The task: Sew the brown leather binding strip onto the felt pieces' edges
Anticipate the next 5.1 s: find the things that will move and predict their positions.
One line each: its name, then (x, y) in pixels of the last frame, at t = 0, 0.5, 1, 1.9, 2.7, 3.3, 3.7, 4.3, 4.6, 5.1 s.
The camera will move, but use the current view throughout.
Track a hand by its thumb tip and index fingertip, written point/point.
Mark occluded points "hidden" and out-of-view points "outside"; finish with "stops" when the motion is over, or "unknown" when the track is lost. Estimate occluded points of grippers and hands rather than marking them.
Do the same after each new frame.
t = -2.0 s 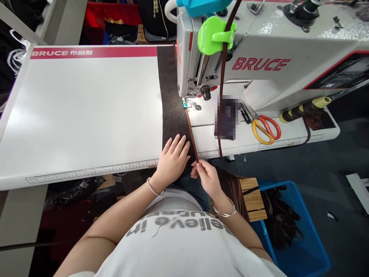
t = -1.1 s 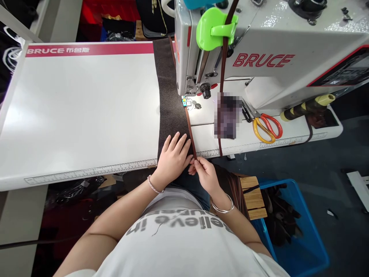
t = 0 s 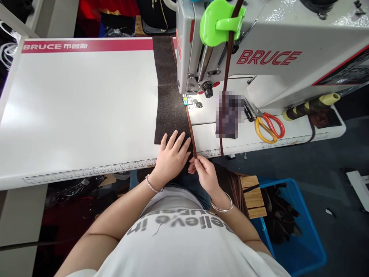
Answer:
dark brown felt piece: (172, 114) (172, 112) (174, 111) (178, 116) (178, 112) (178, 110) (178, 109) (179, 110) (184, 127) (181, 133)
brown leather binding strip: (193, 140) (193, 139) (193, 138) (193, 137) (193, 138) (193, 138) (194, 139) (200, 142) stops
left hand: (187, 153)/(191, 139) (189, 153)/(191, 139) (188, 152)/(191, 139) (183, 150)/(190, 140) (181, 136)/(190, 131) (180, 135)/(190, 130) (179, 134)/(189, 129) (179, 133)/(188, 129) (178, 129)/(182, 120) (176, 119)/(173, 118)
right hand: (194, 158)/(190, 164) (195, 157)/(189, 162) (195, 157)/(189, 161) (195, 155)/(190, 160) (194, 156)/(187, 160) (194, 156)/(189, 160) (196, 157)/(190, 160) (225, 134)/(230, 125) (226, 149)/(220, 140) (221, 144)/(210, 138)

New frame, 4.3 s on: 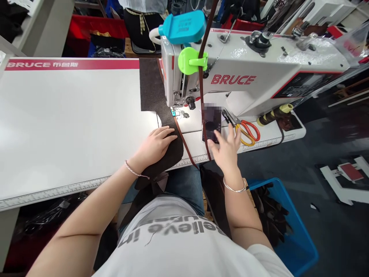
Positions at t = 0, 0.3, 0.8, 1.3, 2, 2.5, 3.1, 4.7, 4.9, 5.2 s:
dark brown felt piece: (167, 121) (173, 136) (170, 142) (171, 143) (171, 142) (170, 142) (169, 145) stops
left hand: (169, 141)/(177, 138) (167, 138)/(171, 129) (165, 129)/(162, 127) (168, 123)/(161, 131) (165, 125)/(162, 131) (167, 123)/(163, 126) (167, 119)/(163, 113) unknown
right hand: (210, 140)/(213, 132) (210, 153)/(204, 145) (205, 148)/(195, 143) (211, 140)/(213, 132) (201, 154)/(198, 153) (178, 120)/(181, 118) (175, 120)/(178, 126) (173, 118)/(175, 115) (173, 119)/(175, 116) (175, 119)/(176, 118)

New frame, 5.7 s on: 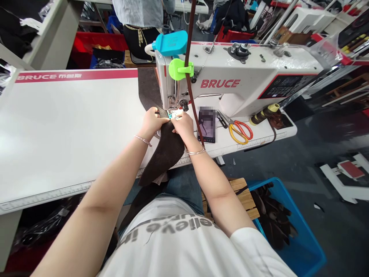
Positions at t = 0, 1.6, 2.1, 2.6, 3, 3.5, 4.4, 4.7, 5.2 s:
dark brown felt piece: (167, 148) (168, 147) (170, 149) (171, 151) (164, 152) (162, 152) (169, 158) stops
brown leather binding strip: (185, 147) (186, 147) (200, 136) (199, 137) (200, 136) (202, 135) (201, 135) (177, 129) (179, 144)
right hand: (173, 120)/(174, 117) (171, 120)/(171, 116) (172, 123)/(173, 117) (173, 122)/(173, 117) (173, 122)/(173, 118) (172, 122)/(173, 118) (172, 122)/(174, 119) (177, 134)/(177, 134) (182, 156)/(178, 162)

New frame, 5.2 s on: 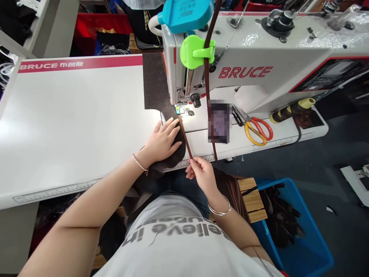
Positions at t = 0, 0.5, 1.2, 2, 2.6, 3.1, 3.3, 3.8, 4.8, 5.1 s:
dark brown felt piece: (174, 158) (174, 157) (173, 154) (177, 148) (175, 150) (174, 140) (174, 140) (173, 141) (170, 137) (168, 135)
left hand: (181, 142)/(180, 129) (180, 141)/(180, 128) (181, 138)/(180, 126) (177, 142)/(179, 129) (178, 145)/(178, 130) (172, 144)/(176, 133) (171, 149)/(176, 136) (172, 148)/(175, 136) (170, 144)/(174, 132) (169, 142)/(173, 130)

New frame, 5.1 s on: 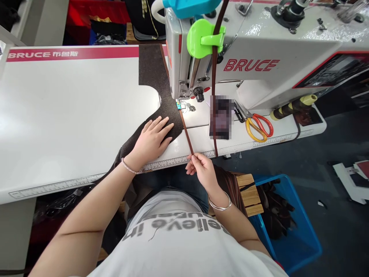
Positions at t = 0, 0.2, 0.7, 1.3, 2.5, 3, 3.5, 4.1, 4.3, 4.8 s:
dark brown felt piece: (170, 131) (169, 129) (165, 129) (163, 130) (144, 140) (129, 141) (122, 142) (126, 140) (123, 137) (122, 132)
brown leather binding strip: (189, 139) (188, 140) (187, 140) (187, 140) (175, 123) (177, 122) (178, 123) (185, 137) (187, 142) (187, 142)
left hand: (171, 137)/(174, 125) (170, 136)/(172, 123) (167, 134)/(170, 121) (165, 143)/(166, 127) (130, 188)/(127, 193) unknown
right hand: (191, 154)/(187, 160) (191, 155)/(187, 160) (190, 155)/(186, 161) (189, 156)/(185, 161) (158, 140)/(154, 139) (158, 140)/(154, 137) (158, 141)/(155, 138) (187, 157)/(181, 161) (192, 161)/(186, 167) (189, 161)/(185, 167)

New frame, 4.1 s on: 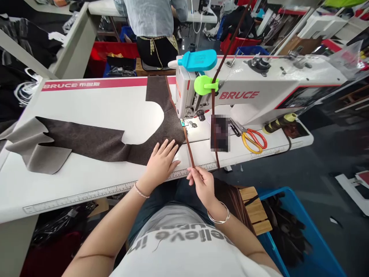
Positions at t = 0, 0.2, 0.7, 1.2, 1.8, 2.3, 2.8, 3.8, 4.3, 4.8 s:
dark brown felt piece: (138, 154) (136, 151) (135, 148) (134, 148) (134, 149) (134, 151) (134, 152) (142, 160) stops
left hand: (179, 160)/(178, 146) (172, 166)/(173, 150) (164, 170)/(167, 151) unknown
right hand: (192, 169)/(187, 173) (196, 173)/(191, 178) stops

